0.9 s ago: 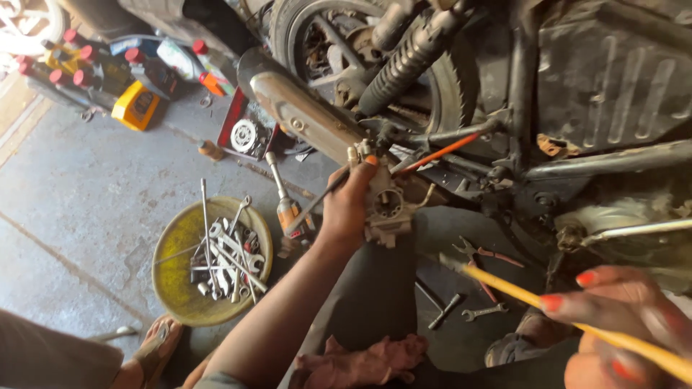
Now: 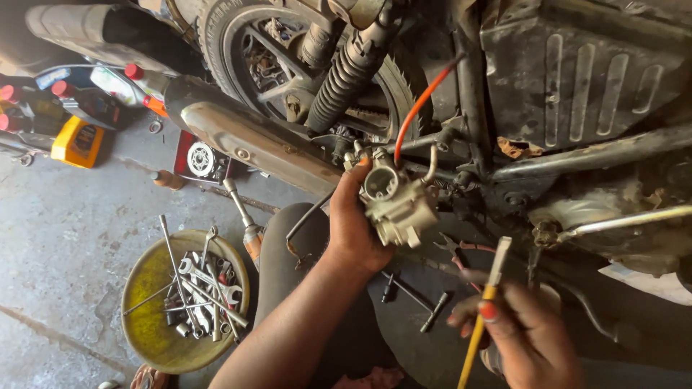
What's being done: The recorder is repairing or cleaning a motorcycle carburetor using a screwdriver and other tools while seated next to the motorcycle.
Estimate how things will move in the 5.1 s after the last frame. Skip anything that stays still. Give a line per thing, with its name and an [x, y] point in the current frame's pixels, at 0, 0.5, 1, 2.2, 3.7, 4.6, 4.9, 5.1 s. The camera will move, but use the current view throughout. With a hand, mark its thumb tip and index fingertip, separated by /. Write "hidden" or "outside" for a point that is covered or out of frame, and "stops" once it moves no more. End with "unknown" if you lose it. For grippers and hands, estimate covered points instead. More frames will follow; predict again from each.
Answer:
metal carburetor with hoses: [394, 202] [400, 212] [398, 216] [471, 257] [437, 220] [379, 207] [355, 220] [354, 221]
thin yellow paintbrush: [483, 313] [509, 316] [512, 306] [557, 294] [507, 344] [516, 275] [502, 297] [454, 321]
left hand: [362, 163]/[399, 165] [371, 168]/[408, 172] [360, 163]/[415, 171] [487, 263]/[487, 230] [474, 241]/[423, 192] [397, 220]/[375, 171] [360, 230]/[346, 179] [367, 235]/[356, 183]
right hand: [485, 305]/[466, 277] [512, 322]/[495, 303] [509, 316]/[503, 296] [520, 275]/[503, 254] [456, 348]/[456, 341] [537, 259]/[503, 260] [504, 278]/[487, 283] [461, 301]/[458, 304]

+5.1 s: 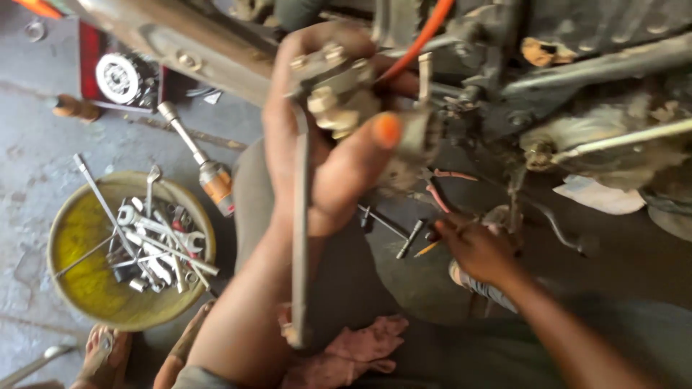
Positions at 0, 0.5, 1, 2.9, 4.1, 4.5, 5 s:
metal carburetor with hoses: [362, 117] [362, 104] [358, 79] hidden [425, 324] stops
thin yellow paintbrush: [431, 246] [396, 262] [407, 233] stops
left hand: [393, 131]/[357, 62] [383, 109]/[362, 72] [375, 80]/[366, 45] [156, 377]/[172, 349] [426, 357]/[438, 325] [424, 357]/[436, 322] [429, 360]/[441, 325]
right hand: [440, 227]/[434, 230] [362, 223]/[371, 215] [381, 251]/[382, 243] [552, 186]/[547, 187] [492, 307]/[487, 307] [489, 303]/[479, 299] [475, 324]/[469, 310]

